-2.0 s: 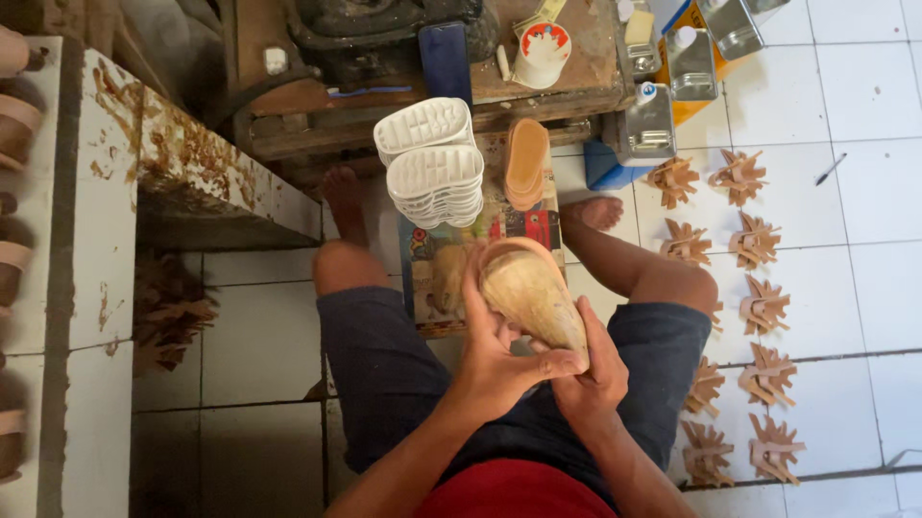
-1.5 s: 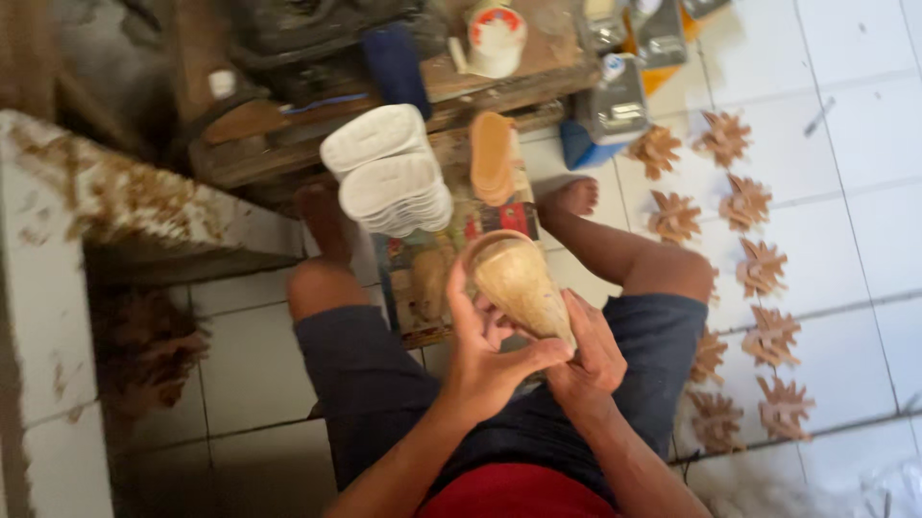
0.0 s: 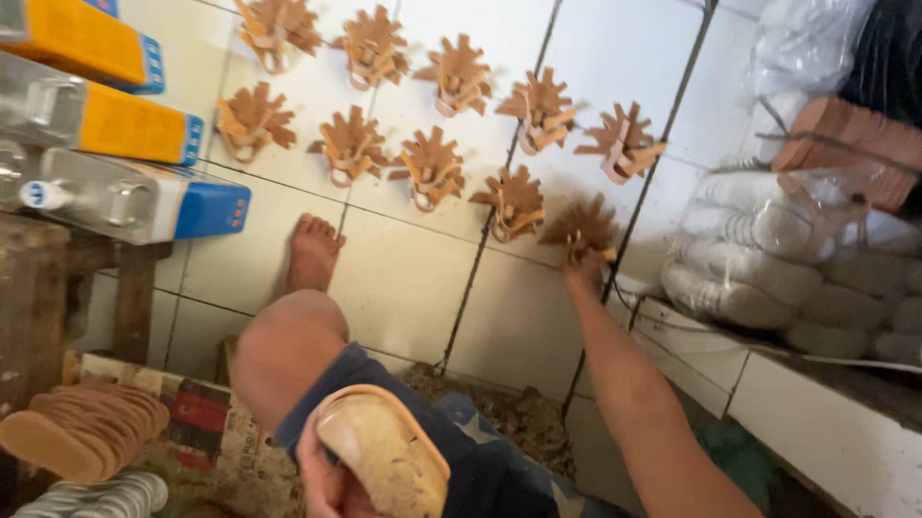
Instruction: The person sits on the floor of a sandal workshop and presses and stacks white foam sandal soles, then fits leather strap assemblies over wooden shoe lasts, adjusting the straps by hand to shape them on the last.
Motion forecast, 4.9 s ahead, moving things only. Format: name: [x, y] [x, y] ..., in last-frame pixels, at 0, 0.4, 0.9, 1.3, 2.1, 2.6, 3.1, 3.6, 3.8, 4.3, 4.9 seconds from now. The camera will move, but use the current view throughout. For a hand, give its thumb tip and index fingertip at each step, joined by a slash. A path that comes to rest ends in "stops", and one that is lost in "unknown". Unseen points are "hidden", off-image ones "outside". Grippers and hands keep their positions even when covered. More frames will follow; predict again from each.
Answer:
wooden shoe last with insole: [382, 453] [407, 435] outside outside [266, 493] [253, 503] outside outside outside outside outside
tan leather sandal upper with straps: [582, 230] [557, 298] [196, 384] [205, 447] [167, 493] [23, 366] outside outside outside outside outside
tan leather sandal upper with straps: [582, 227] [546, 311] outside outside outside outside stops
left hand: [382, 485]/[318, 382] [417, 499]/[357, 384] outside outside [306, 498]/[244, 457] [303, 515]/[214, 477] outside outside outside outside outside
right hand: [559, 254]/[571, 253] [548, 280]/[537, 300] [221, 420]/[229, 436] [211, 451]/[227, 449] [167, 508]/[158, 492] [13, 430]/[49, 408] outside outside outside outside outside

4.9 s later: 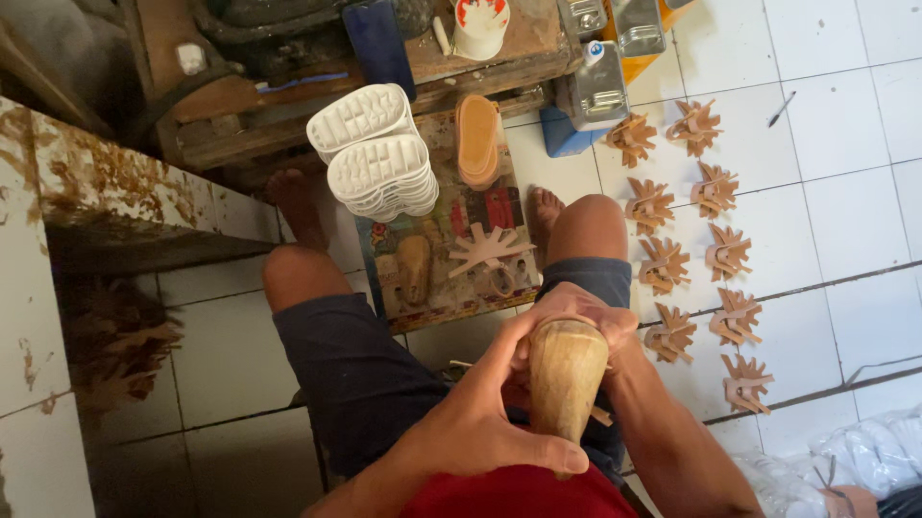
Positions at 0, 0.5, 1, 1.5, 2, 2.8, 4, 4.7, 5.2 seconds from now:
wooden shoe last with insole: [565, 381] [431, 251] [439, 254] [407, 256] [442, 306] [464, 328] [486, 458] [489, 476] [495, 479]
tan leather sandal upper with straps: [594, 413] [476, 329] [482, 325] [518, 230] [435, 263] [456, 290] [481, 427] [480, 445] [485, 437]
left hand: [571, 456]/[548, 306] [445, 264]/[383, 210] [470, 279]/[401, 216] [433, 266]/[375, 226] [429, 289]/[436, 260] [472, 354]/[448, 271] [491, 501]/[464, 383] outside/[466, 407] [472, 460]/[467, 417]
right hand: [581, 324]/[522, 329] [465, 321]/[489, 257] [467, 315]/[487, 263] [547, 277]/[549, 272] [469, 321]/[476, 307] [493, 337]/[542, 269] [500, 432]/[502, 413] [499, 459]/[490, 423] [500, 457]/[489, 422]

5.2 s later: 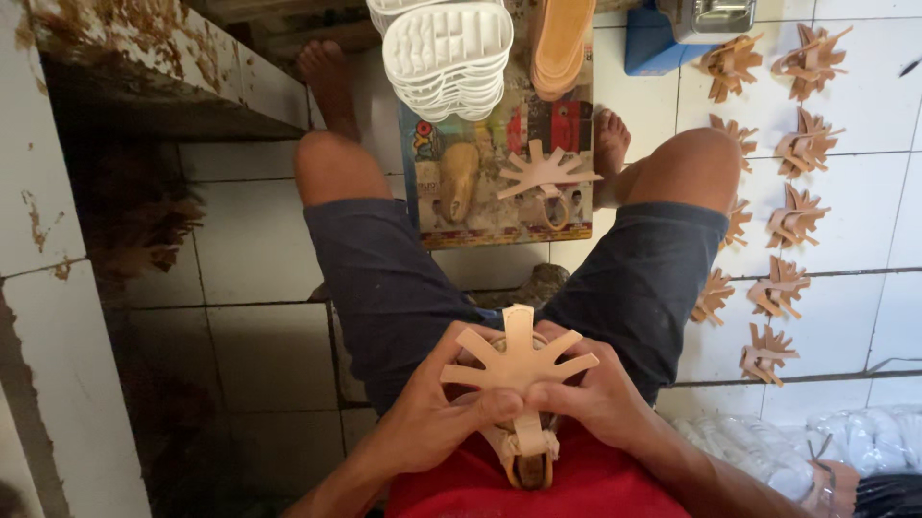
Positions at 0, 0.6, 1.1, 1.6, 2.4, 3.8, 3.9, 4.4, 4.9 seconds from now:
wooden shoe last with insole: [524, 414] [522, 416] [522, 415] [522, 415] [508, 422] [483, 430] [483, 428] [469, 443] [480, 461]
tan leather sandal upper with straps: [520, 371] [516, 371] [515, 370] [516, 373] [497, 393] [463, 403] [461, 400] [448, 416] [462, 446]
left hand: [509, 395]/[504, 348] [509, 396]/[504, 350] [515, 401]/[502, 350] [514, 399]/[505, 352] [496, 415]/[480, 364] [454, 418]/[436, 359] [450, 421]/[434, 360] [433, 439]/[417, 372] [445, 458]/[436, 380]
right hand: [531, 393]/[522, 355] [529, 394]/[523, 362] [526, 391]/[523, 363] [526, 398]/[525, 363] [524, 415]/[508, 345] [524, 394]/[513, 402] [522, 395]/[508, 403] [503, 404]/[494, 402] [504, 437]/[420, 332]

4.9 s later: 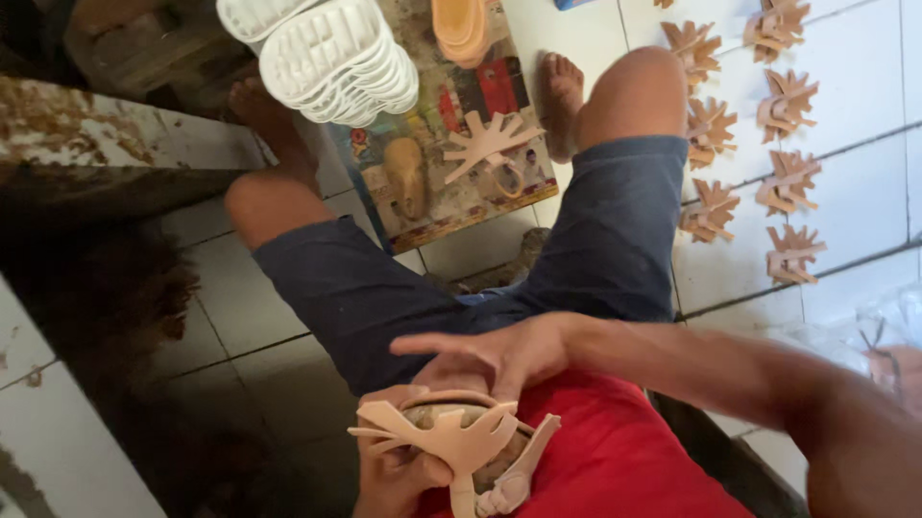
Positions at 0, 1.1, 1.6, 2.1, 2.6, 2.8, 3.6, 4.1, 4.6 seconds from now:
wooden shoe last with insole: [483, 453] [554, 395] [552, 387] [501, 362] [500, 368] [527, 384] [565, 409] [581, 447] [508, 406]
tan leather sandal upper with straps: [461, 443] [559, 362] [555, 355] [492, 329] [487, 332] [526, 352] [570, 397] [600, 466] [503, 378]
left hand: [442, 461]/[423, 383] [512, 380]/[515, 364] [504, 352]/[520, 344] [464, 336]/[483, 309] [457, 341]/[475, 315] [478, 353]/[490, 352] [516, 382]/[531, 376] [527, 443]/[570, 392] [497, 383]/[481, 342]
right hand: [496, 425]/[398, 339] [585, 365]/[544, 328] [578, 351]/[537, 310] [501, 338]/[478, 302] [500, 335]/[473, 300] [544, 347]/[503, 314] [611, 410]/[566, 365] [591, 449]/[532, 380] [517, 404]/[474, 286]

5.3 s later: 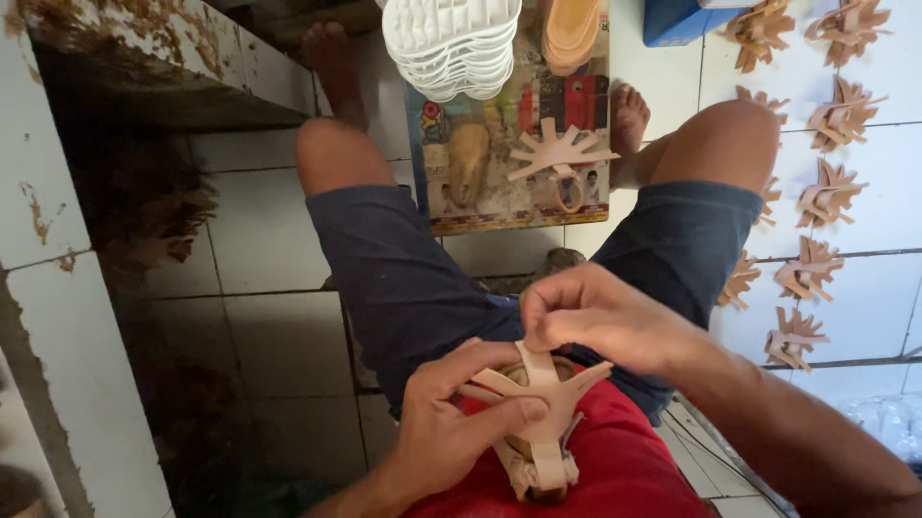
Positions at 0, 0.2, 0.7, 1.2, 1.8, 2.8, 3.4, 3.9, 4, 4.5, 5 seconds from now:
wooden shoe last with insole: [536, 424] [539, 433] [540, 435] [541, 435] [540, 443] [507, 433] [516, 447] [520, 434] [521, 432] [527, 445] [537, 431]
tan leather sandal upper with straps: [545, 406] [547, 413] [544, 420] [548, 421] [546, 439] [504, 414] [511, 437] [522, 420] [524, 417] [528, 434] [544, 419]
left hand: [534, 411]/[530, 365] [534, 417]/[518, 357] [533, 426]/[526, 371] [536, 432]/[529, 377] [537, 461]/[530, 401] [476, 410]/[476, 367] [486, 447]/[490, 386] [504, 417]/[504, 369] [504, 415]/[504, 366] [516, 437]/[515, 375] [534, 418]/[513, 333]
right hand: [535, 335]/[542, 345] [539, 347]/[551, 354] [555, 355]/[552, 343] [561, 386]/[553, 354] [582, 433]/[559, 401] [553, 383]/[527, 361] [532, 394]/[497, 356] [566, 380]/[526, 335] [572, 393]/[549, 355] [541, 381]/[531, 384] [568, 390]/[541, 288]

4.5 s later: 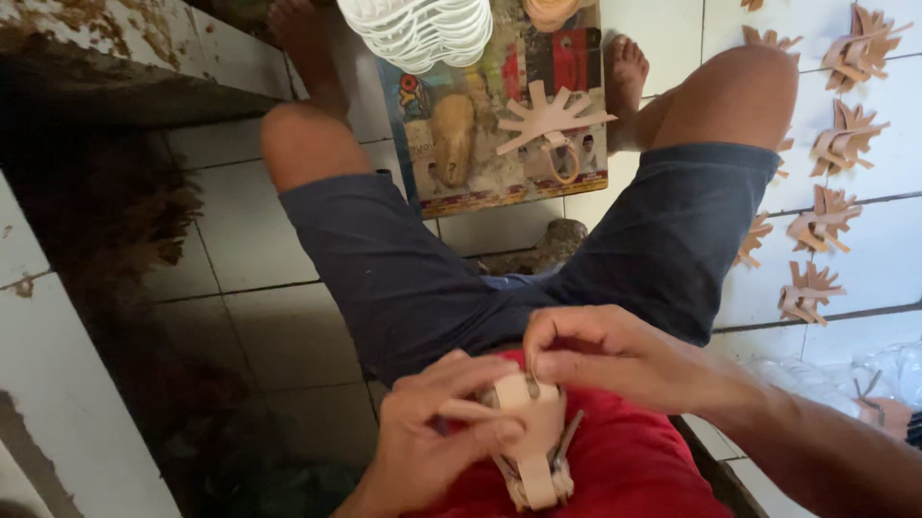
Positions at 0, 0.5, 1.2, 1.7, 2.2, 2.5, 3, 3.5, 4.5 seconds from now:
wooden shoe last with insole: [530, 436] [539, 422] [571, 423] [576, 427] [546, 430] [551, 444] [548, 419] [506, 349] [493, 270]
tan leather sandal upper with straps: [530, 424] [546, 409] [571, 408] [578, 419] [540, 420] [547, 438] [545, 408] [500, 327] [472, 262]
left hand: [518, 429]/[513, 364] [535, 409]/[509, 319] [526, 368]/[536, 375] [545, 403]/[588, 290] [501, 381]/[512, 385] [514, 402]/[529, 382] [521, 373]/[524, 352] [499, 335]/[507, 287] [501, 303]/[476, 227]
right hand: [541, 368]/[531, 371] [570, 376]/[536, 268] [607, 409]/[574, 351] [616, 439]/[574, 363] [572, 427]/[540, 283] [577, 461]/[557, 292] [569, 412]/[554, 264] [532, 339]/[532, 230] [531, 323]/[559, 257]

